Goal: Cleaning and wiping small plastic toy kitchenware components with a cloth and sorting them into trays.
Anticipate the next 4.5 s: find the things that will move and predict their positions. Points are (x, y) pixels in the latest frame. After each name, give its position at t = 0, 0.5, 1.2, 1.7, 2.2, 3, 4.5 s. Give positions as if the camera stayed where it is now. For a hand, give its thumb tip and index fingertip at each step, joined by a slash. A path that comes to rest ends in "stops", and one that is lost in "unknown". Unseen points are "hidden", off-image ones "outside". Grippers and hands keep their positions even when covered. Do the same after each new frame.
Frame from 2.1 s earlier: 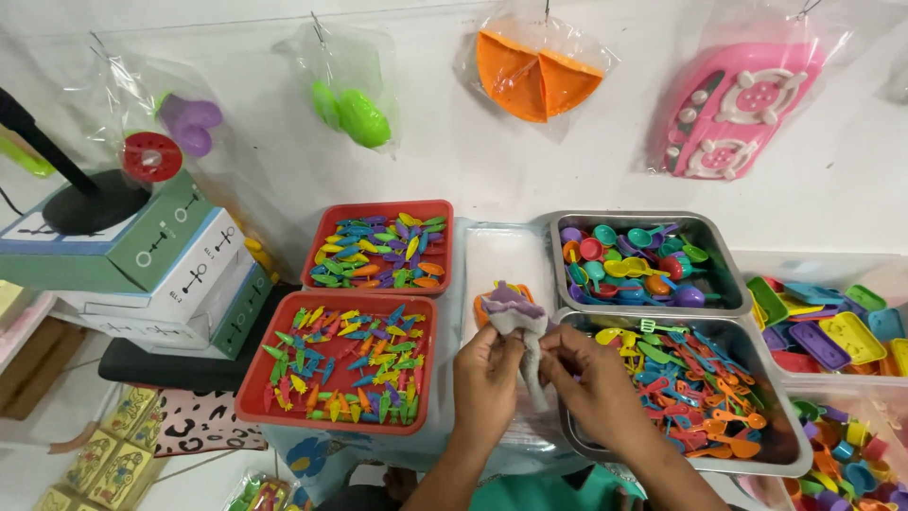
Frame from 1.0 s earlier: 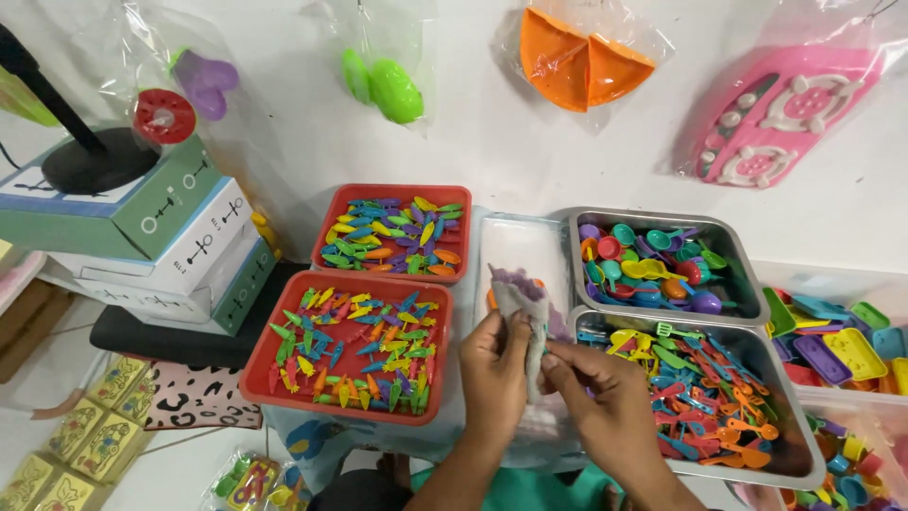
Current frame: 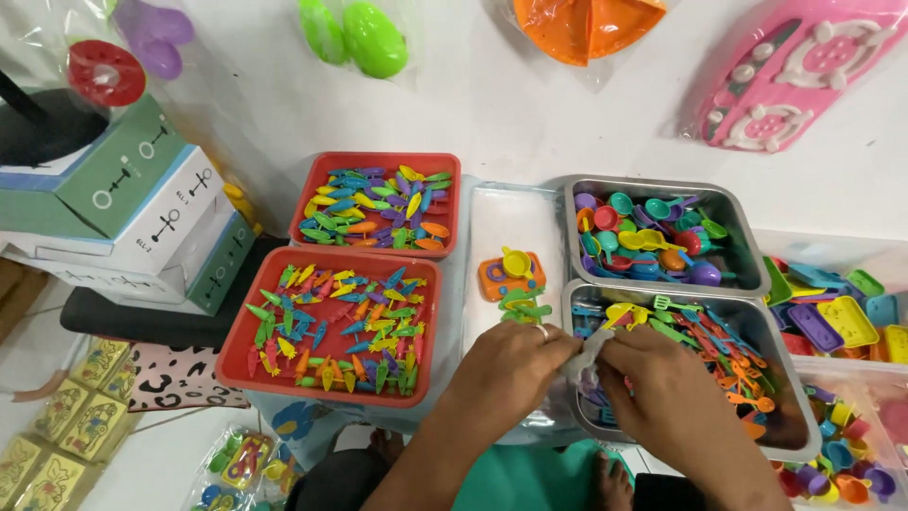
gray and purple cloth: (589, 356) (548, 304) (565, 303) (470, 262) (559, 309) (551, 313) (569, 186)
teal toy pan: hidden hidden (604, 298) (487, 308) stops
left hand: (554, 362)/(577, 340) (544, 316)/(559, 329) (549, 319)/(533, 348) (468, 266)/(470, 263) (551, 307)/(544, 331) (562, 330)/(544, 308) (499, 310)/(485, 298)
right hand: (607, 377)/(601, 365) (562, 356)/(557, 361) (616, 294)/(601, 295) (549, 305)/(564, 285) (575, 317)/(575, 309) (565, 332)/(558, 306) (540, 319)/(544, 316)

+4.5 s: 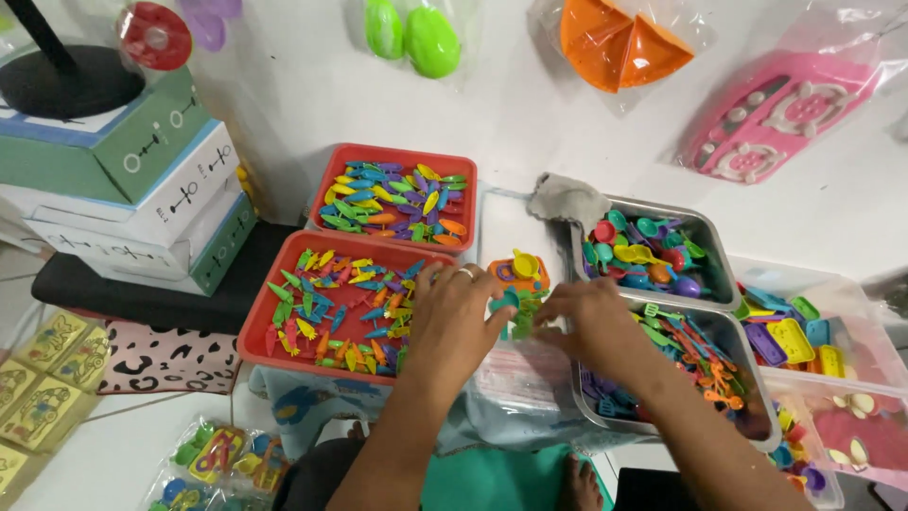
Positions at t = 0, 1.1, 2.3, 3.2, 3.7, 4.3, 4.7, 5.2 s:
clear plastic bag: hidden (520, 357) (537, 326) (497, 321) (532, 328) (553, 345) (545, 346) (551, 350)
left hand: (509, 312)/(497, 300) (484, 328)/(500, 307) (518, 300)/(525, 292) (457, 252)/(512, 251) (529, 304)/(535, 291) (564, 344)/(569, 326) (554, 350)/(561, 323) (542, 360)/(550, 348)
right hand: (542, 325)/(545, 322) (526, 349)/(523, 340) (532, 314)/(517, 312) (525, 366)/(538, 367) (563, 320)/(600, 279) (576, 327)/(584, 308) (571, 327)/(574, 319) (564, 275)/(560, 257)

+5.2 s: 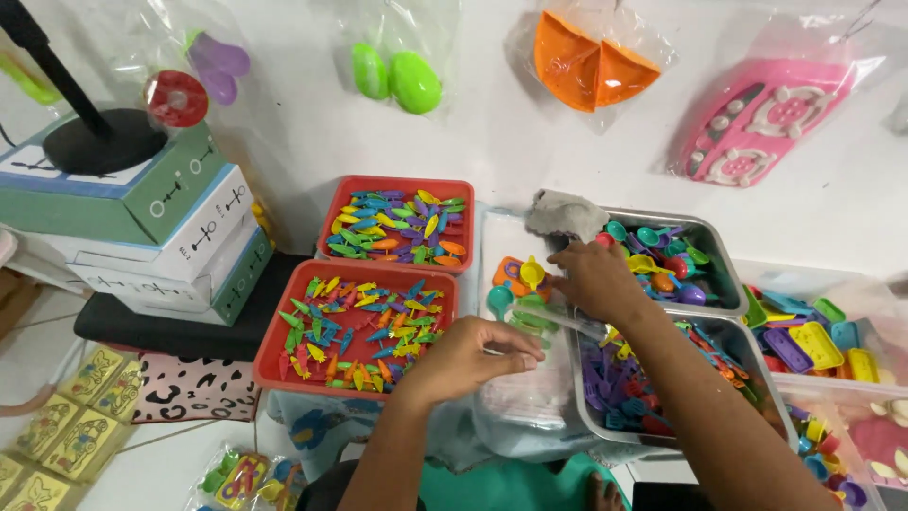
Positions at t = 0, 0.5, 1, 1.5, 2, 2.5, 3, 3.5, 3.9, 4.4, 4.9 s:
orange toy stove: (521, 278) (509, 268) (617, 243) (632, 276) (625, 288) (602, 286) (610, 279) (593, 296) (594, 299) (595, 319) (596, 334)
clear plastic bag: (542, 355) (526, 346) (524, 339) (560, 359) (561, 363) (550, 362) (556, 360) (551, 368) stops
left hand: (532, 365)/(540, 353) (524, 351)/(531, 342) (519, 331)/(526, 323) (555, 347)/(565, 339) (556, 350)/(562, 341) (558, 352)/(565, 339) (558, 351)/(560, 310) (556, 342)/(553, 342) (549, 341)/(552, 336) (545, 341)/(553, 341) (553, 341)/(565, 344)
right hand: (558, 282)/(553, 265) (538, 286)/(547, 262) (636, 266)/(622, 247) (619, 326)/(626, 294) (609, 334)/(609, 299) (596, 330)/(600, 281) (606, 315)/(611, 270) (597, 324)/(591, 286) (596, 325)/(592, 291) (595, 337)/(583, 307) (570, 361)/(566, 309)

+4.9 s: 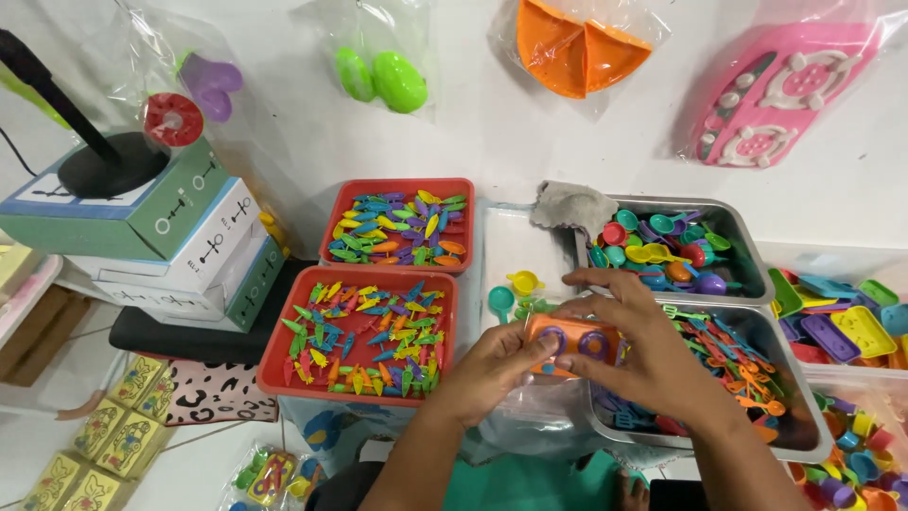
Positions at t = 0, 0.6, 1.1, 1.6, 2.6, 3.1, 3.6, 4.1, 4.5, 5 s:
orange toy stove: (570, 345) (560, 345) (544, 341) (523, 359) (552, 350) (561, 341) (564, 333) (563, 329) (559, 335) (553, 332)
clear plastic bag: (550, 372) (551, 369) (540, 361) (532, 346) (566, 310) (570, 310) (576, 302) (574, 301) stops
left hand: (550, 344)/(565, 346) (540, 334)/(556, 332) (535, 323)/(552, 310) (512, 312)/(539, 309) (535, 344)/(546, 325) (539, 339)/(549, 326) (543, 341)/(550, 318) (540, 336)/(546, 321) (539, 328)/(550, 305) (537, 326)/(546, 301)
right hand: (566, 365)/(560, 311) (567, 357)/(571, 310) (574, 339)/(580, 279) (561, 344)/(556, 325) (597, 316)/(590, 318) (600, 324)/(600, 318) (602, 313)/(608, 276) (605, 304)/(599, 297) (593, 316)/(596, 297) (591, 318)/(579, 308)

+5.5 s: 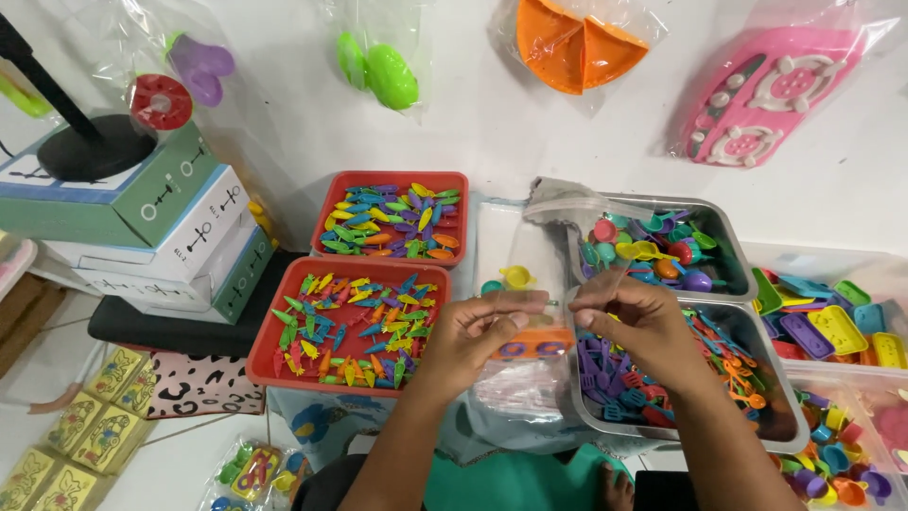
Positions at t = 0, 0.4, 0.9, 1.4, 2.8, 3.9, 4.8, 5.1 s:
orange toy stove: (532, 343) (509, 360) (496, 417) (496, 415) (502, 416) (510, 421) (521, 426) (519, 425)
green toy utensil set: (526, 305) (526, 305) (526, 305) (526, 305) (541, 313) (575, 303) (608, 315) (580, 326)
clear plastic bag: (559, 295) (548, 298) (515, 342) (507, 342) (513, 342) (524, 349) (550, 365) (544, 365)
left hand: (523, 320)/(540, 301) (508, 311)/(525, 288) (497, 299)/(513, 291) (497, 290)/(508, 284) (508, 303)/(520, 298) (527, 321)/(538, 310) (561, 367)/(573, 353) (562, 364)/(569, 362)
right hand: (578, 316)/(570, 303) (540, 367)/(533, 342) (546, 341)/(533, 330) (551, 332)/(560, 325) (582, 334)/(579, 298) (609, 310)/(606, 294) (616, 325)/(626, 301) (598, 336)/(603, 306)

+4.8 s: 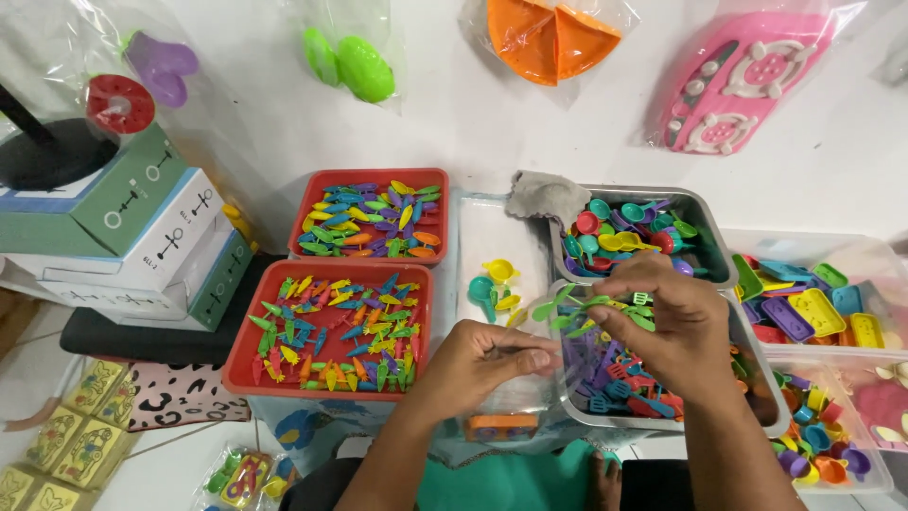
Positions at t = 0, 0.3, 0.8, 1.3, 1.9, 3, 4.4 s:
orange toy stove: (502, 424) (501, 423) (503, 424) (508, 407) (525, 402) (534, 389) (528, 377)
green toy utensil set: (585, 309) (558, 322) (532, 342) (552, 321) (558, 309) (569, 294) (552, 309)
clear plastic bag: (531, 362) (525, 362) (516, 361) (536, 345) (561, 322) (572, 291) (558, 296)
left hand: (541, 364)/(553, 349) (542, 361)/(550, 358) (531, 347)/(542, 342) (532, 389)/(548, 357) (541, 384)/(558, 359) (538, 387)/(554, 345) (526, 366)/(537, 330)
right hand: (595, 319)/(603, 295) (577, 331)/(580, 301) (557, 335)/(546, 298) (555, 312)/(555, 304) (573, 296)/(574, 284) (606, 269)/(605, 263) (596, 281)/(596, 270)

